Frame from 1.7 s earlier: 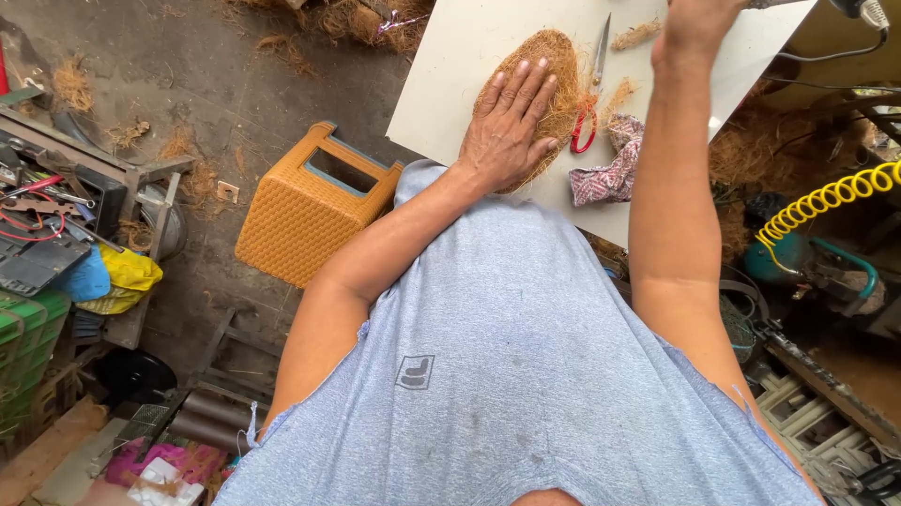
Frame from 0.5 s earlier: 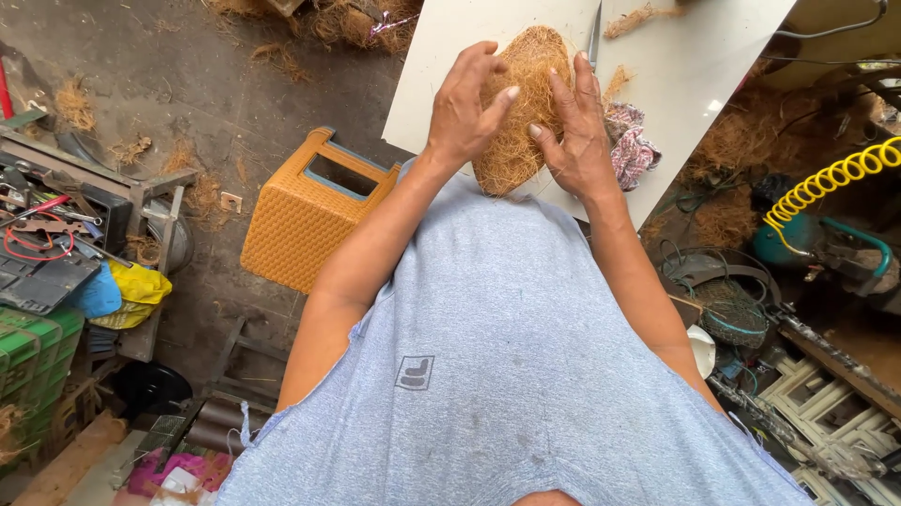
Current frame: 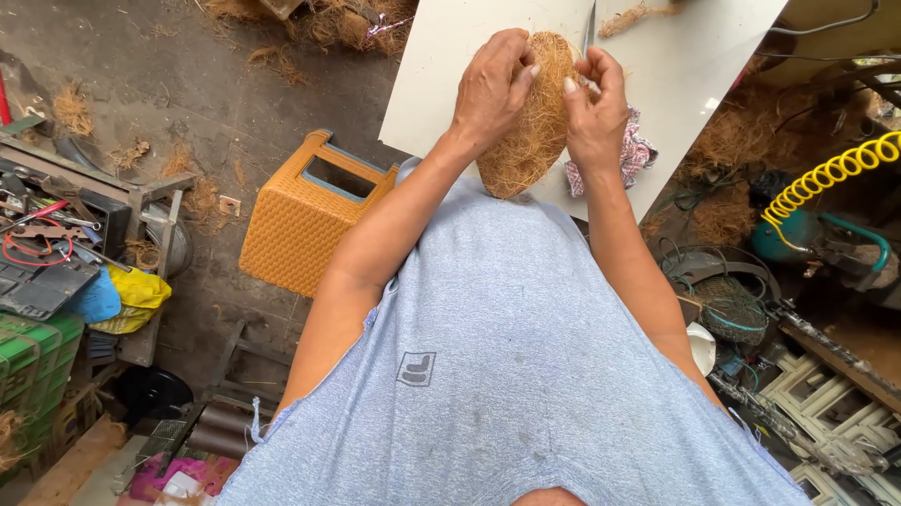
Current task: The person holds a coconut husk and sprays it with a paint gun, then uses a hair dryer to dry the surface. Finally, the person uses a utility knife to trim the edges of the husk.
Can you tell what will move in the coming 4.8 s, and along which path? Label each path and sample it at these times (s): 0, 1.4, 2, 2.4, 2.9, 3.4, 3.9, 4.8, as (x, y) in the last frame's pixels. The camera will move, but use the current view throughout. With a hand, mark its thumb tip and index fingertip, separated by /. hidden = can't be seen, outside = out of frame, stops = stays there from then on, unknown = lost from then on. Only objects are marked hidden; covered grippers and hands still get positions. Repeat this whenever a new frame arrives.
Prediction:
brown coconut-fiber husk form: (528, 115) (529, 110) (530, 113) (530, 112) (529, 115) (525, 113) (525, 95) (538, 29)
left hand: (530, 70)/(526, 72) (507, 169)/(514, 159) (503, 154)/(502, 144) (498, 113)/(495, 118) (482, 103)/(479, 95) (472, 115)/(466, 88) (467, 118)/(477, 120) (472, 67)/(512, 70)
right hand: (569, 83)/(588, 52) (537, 140)/(541, 94) (535, 131)/(550, 85) (528, 132)/(537, 90) (534, 132)/(541, 93) (582, 127)/(591, 103) (557, 129)/(570, 90) (571, 89)/(590, 80)

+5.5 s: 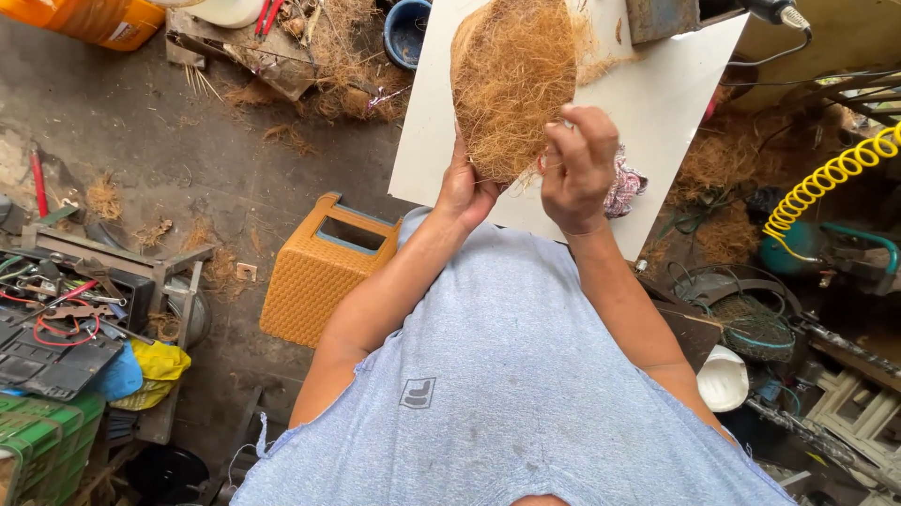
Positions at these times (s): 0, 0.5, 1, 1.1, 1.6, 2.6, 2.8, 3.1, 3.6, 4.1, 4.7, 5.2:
brown coconut-fiber husk form: (514, 84) (512, 80) (524, 74) (523, 75) (518, 79) (522, 86) (522, 87) (527, 133) (519, 173) (525, 167) stops
left hand: (459, 123)/(497, 127) (458, 114)/(493, 116) (468, 122)/(495, 124) (468, 125)/(497, 126) (464, 114)/(503, 120) (464, 120)/(502, 128) (465, 122)/(502, 129) (484, 166)/(492, 181) (498, 218)/(492, 223) (505, 209)/(504, 209) (501, 206)/(491, 200) (490, 198)/(488, 190)
right hand: (551, 135)/(545, 129) (490, 177)/(495, 131) (485, 162)/(488, 132) (483, 166)/(487, 131) (554, 143)/(569, 126) (553, 139)/(548, 119) (551, 142)/(556, 113) (543, 161)/(563, 141) (545, 188)/(555, 183) (554, 181)/(561, 183) (558, 182)/(569, 183) (561, 180)/(571, 179)

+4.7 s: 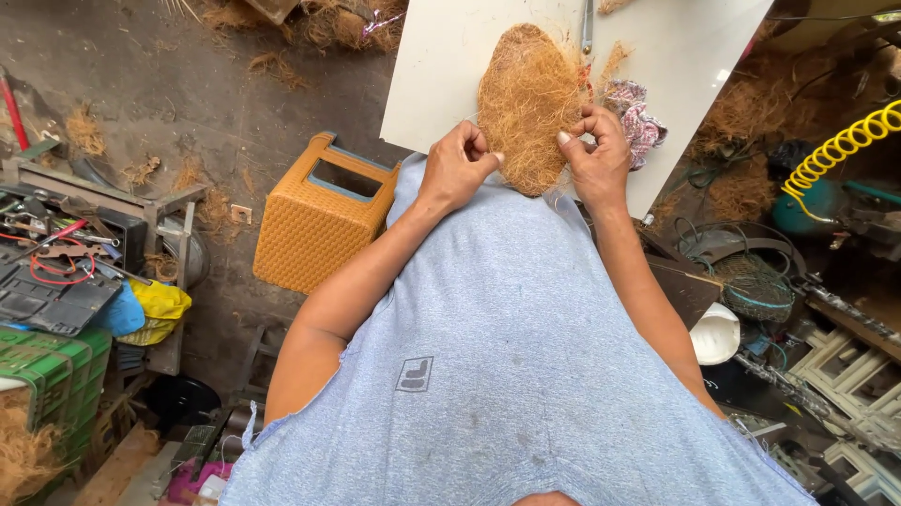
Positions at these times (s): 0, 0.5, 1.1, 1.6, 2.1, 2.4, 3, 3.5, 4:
left hand: (497, 157)/(487, 150) (486, 147)/(484, 138) (489, 102)/(472, 74) (536, 120)/(497, 50) (534, 129)/(498, 56) (542, 122)/(535, 53) (532, 51)/(534, 40) (535, 52)/(538, 44) (526, 53)/(526, 52)
right hand: (563, 131)/(576, 133) (567, 129)/(579, 128) (566, 126)/(574, 109) (539, 68)/(546, 44) (567, 6)/outside (540, 78)/(548, 24) (558, 60)/(555, 61) (554, 54)/(553, 53) (560, 63)/(557, 60)

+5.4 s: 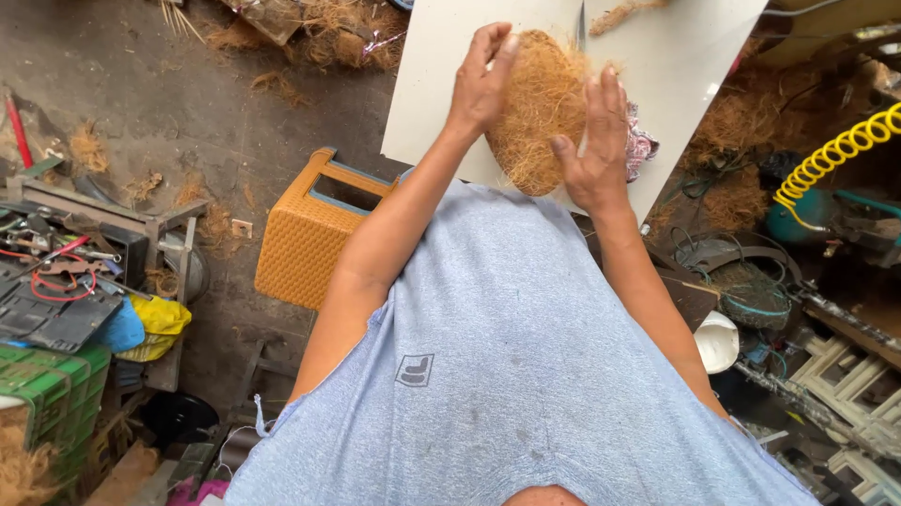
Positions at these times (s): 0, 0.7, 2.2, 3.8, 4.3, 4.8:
brown coconut-fiber husk form: (536, 111) (523, 107) (570, 64) outside outside outside
left hand: (512, 47)/(507, 32) (432, 63)/(453, 62) (480, 84)/(520, 74) (600, 60)/(639, 50) (606, 11)/outside outside
right hand: (549, 136)/(590, 85) (609, 100)/(583, 82) (573, 99)/outside unknown

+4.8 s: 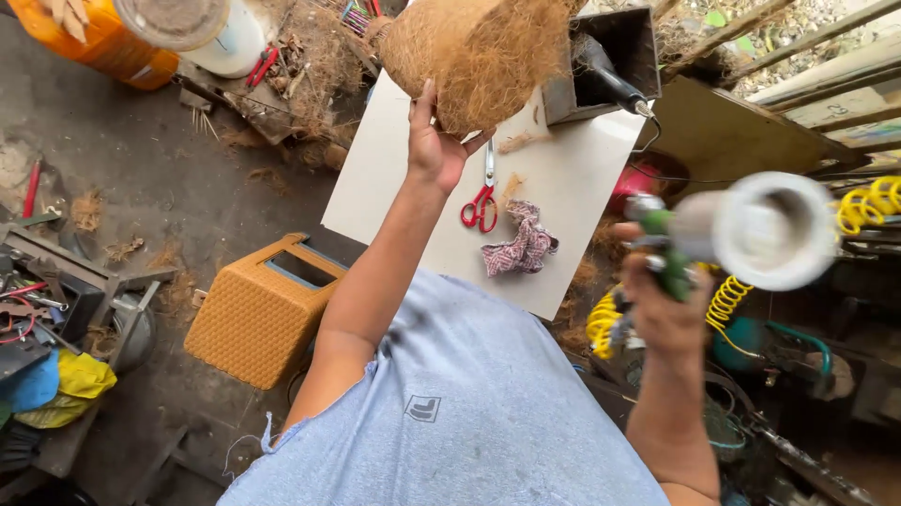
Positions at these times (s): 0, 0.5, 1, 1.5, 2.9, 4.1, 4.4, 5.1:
brown coconut-fiber husk form: (474, 56) (429, 53) (397, 98) (400, 133) (382, 126) stops
green spray gun with silver cup: (683, 242) (562, 203) (555, 201) (561, 222) (684, 269) (669, 265) (678, 261) (685, 272)
left hand: (430, 83)/(439, 77) (397, 83)/(388, 74) (383, 132)/(371, 127) (399, 177)/(378, 170) (592, 246)/(596, 229) (583, 247)/(589, 236) (570, 253)/(574, 233) (573, 261)/(591, 248)
right hand: (637, 255)/(637, 234) (527, 220)/(527, 227) (527, 214)/(525, 205) (535, 229)/(531, 222) (643, 295)/(610, 262) (634, 286)/(601, 257) (640, 284)/(596, 261) (658, 294)/(591, 273)

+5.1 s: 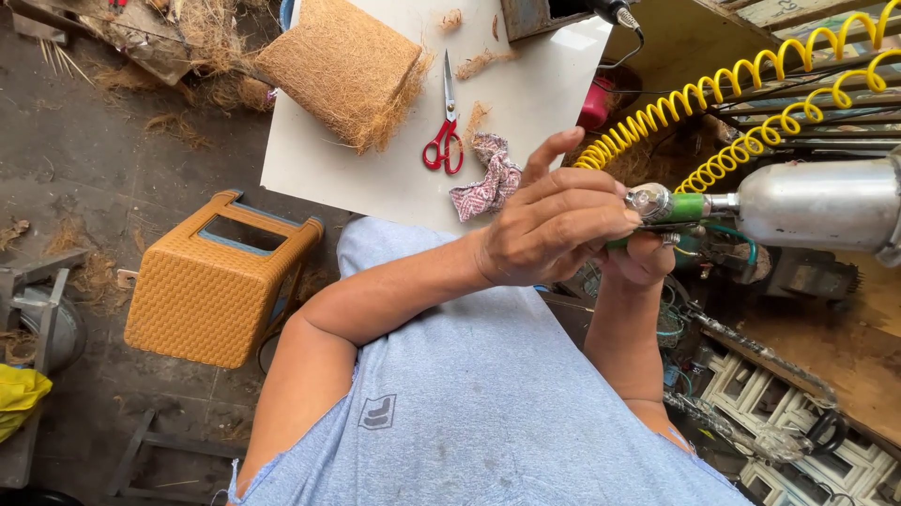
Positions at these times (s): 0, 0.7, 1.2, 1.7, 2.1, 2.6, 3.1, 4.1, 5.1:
brown coconut-fiber husk form: (345, 67) (345, 67) (345, 66) outside outside outside outside outside outside
green spray gun with silver cup: (690, 208) (637, 190) (546, 163) (510, 104) (506, 51) outside outside (457, 35) outside
left hand: (619, 234)/(640, 218) (450, 136)/(424, 119) (351, 99)/(320, 98) (244, 14)/outside outside outside outside outside (231, 7)/outside
right hand: (661, 233)/(589, 217) (602, 213)/(577, 188) (518, 184)/(512, 174) (481, 128)/(479, 138) (473, 94)/(482, 112) (488, 27)/(492, 48) (473, 12)/(477, 30) (432, 77)/(441, 90) (461, 43)/(469, 67)

